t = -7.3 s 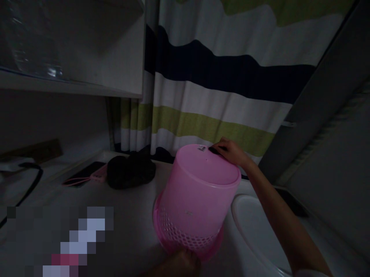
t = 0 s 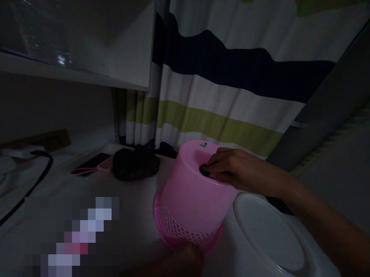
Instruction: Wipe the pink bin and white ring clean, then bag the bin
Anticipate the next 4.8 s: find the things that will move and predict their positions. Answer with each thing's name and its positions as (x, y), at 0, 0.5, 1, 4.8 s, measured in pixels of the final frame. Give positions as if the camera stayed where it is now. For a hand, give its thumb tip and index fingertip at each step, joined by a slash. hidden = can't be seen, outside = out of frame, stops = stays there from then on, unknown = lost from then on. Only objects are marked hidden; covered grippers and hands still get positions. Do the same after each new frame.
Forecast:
black sponge: (207, 170) (202, 144) (209, 149) (191, 159)
right hand: (210, 174)/(203, 179) (199, 144)/(196, 146) (205, 148)/(202, 151) (194, 161)/(185, 165)

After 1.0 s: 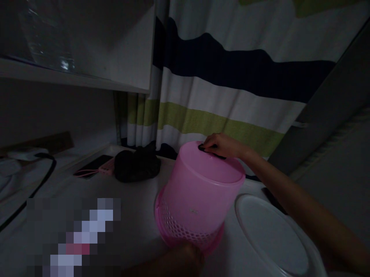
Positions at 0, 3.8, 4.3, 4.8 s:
black sponge: (209, 150) (190, 160) (215, 146) (241, 179)
right hand: (205, 149)/(201, 152) (194, 162)/(184, 166) (215, 146)/(209, 148) (249, 184)/(234, 179)

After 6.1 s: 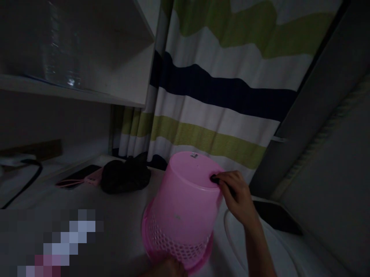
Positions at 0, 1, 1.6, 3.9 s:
pink plastic bin: (183, 211) (191, 206) (184, 209) (186, 207)
black sponge: (219, 180) (214, 186) (208, 188) (204, 169)
right hand: (220, 182)/(212, 178) (217, 188)/(215, 189) (210, 195)/(205, 188) (203, 173)/(198, 163)

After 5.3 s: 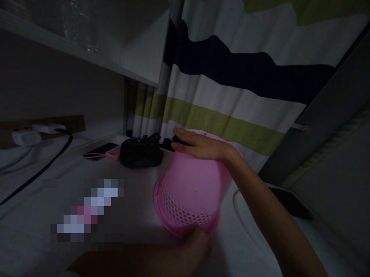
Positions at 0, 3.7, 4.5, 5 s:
black sponge: (180, 141) (181, 137) (210, 142) (225, 145)

